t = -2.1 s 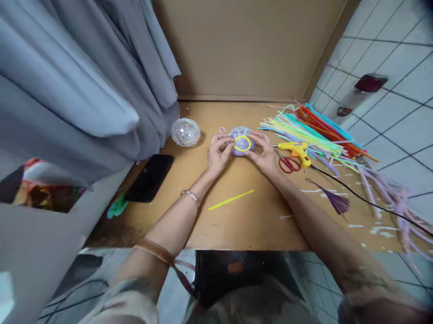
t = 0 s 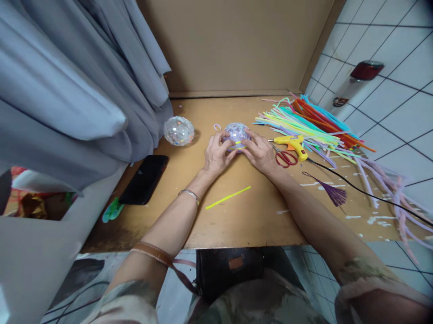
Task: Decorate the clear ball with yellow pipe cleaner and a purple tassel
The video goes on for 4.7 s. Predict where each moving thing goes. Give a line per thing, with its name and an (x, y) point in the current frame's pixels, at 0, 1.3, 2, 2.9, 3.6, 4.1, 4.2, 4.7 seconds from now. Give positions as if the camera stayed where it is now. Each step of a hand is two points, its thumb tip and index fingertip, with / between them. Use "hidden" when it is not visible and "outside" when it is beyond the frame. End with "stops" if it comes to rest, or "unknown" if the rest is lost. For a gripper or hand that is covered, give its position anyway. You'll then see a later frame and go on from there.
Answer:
left hand: (238, 149)/(233, 146) (239, 149)/(239, 141) (236, 148)/(235, 140) (236, 147)/(233, 136) (236, 147)/(235, 138) (237, 147)/(237, 139) (238, 147)/(237, 139) (242, 151)/(227, 127)
right hand: (240, 149)/(237, 143) (240, 149)/(238, 141) (244, 150)/(240, 131) (240, 150)/(242, 132) (237, 150)/(241, 136) stops

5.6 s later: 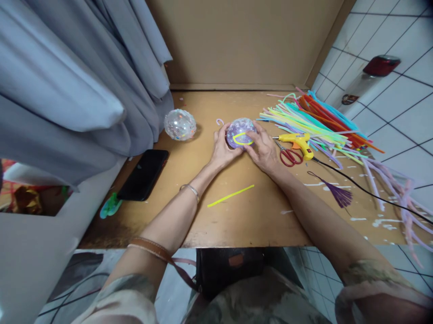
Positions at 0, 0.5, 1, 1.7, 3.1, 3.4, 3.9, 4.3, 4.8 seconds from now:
left hand: (244, 148)/(230, 124) (246, 148)/(230, 123) (247, 151)/(232, 125) (236, 138)/(232, 125) (242, 143)/(230, 127) (242, 142)/(230, 125) (243, 138)/(230, 122) (241, 136)/(229, 123) (239, 136)/(230, 124)

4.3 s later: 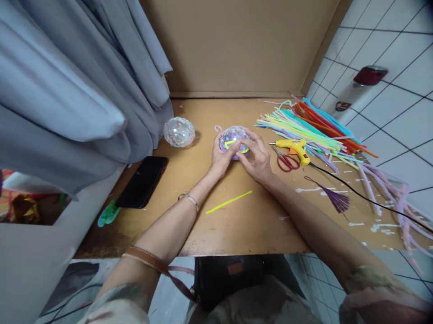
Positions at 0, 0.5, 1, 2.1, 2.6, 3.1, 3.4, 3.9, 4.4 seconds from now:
left hand: (238, 143)/(227, 130) (236, 143)/(228, 131) (235, 140)/(227, 131) (230, 137)/(228, 132) unknown
right hand: (238, 152)/(237, 142) (237, 152)/(236, 142) (237, 152)/(234, 142) (231, 154)/(236, 134) (239, 151)/(242, 135) (241, 149)/(245, 139) (242, 149)/(245, 139) (241, 150)/(241, 135) (236, 155)/(234, 139)

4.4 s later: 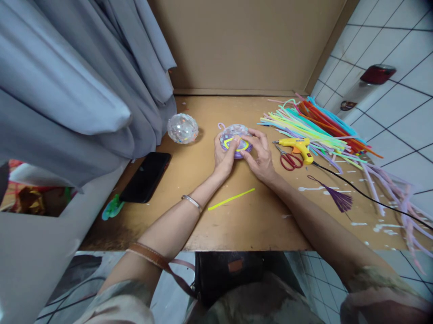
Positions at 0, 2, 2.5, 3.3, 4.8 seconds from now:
right hand: (240, 152)/(238, 137) (245, 150)/(243, 140) (246, 149)/(243, 137) (244, 149)/(242, 139) (247, 147)/(245, 137)

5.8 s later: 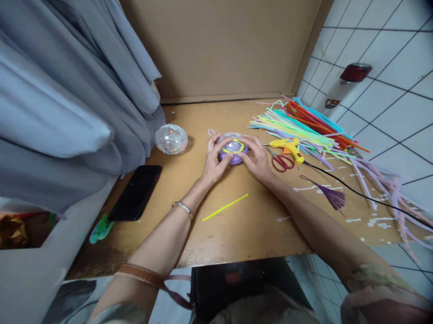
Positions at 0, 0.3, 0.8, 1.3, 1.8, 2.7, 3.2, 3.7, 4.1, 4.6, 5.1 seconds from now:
left hand: (234, 155)/(232, 140) (235, 155)/(232, 142) (235, 155)/(232, 141) (221, 145)/(224, 140) (223, 146)/(222, 142) (224, 146)/(225, 145) (224, 147)/(226, 147) (227, 149)/(227, 146) (231, 152)/(231, 142) (233, 152)/(233, 142) (230, 151)/(229, 140)

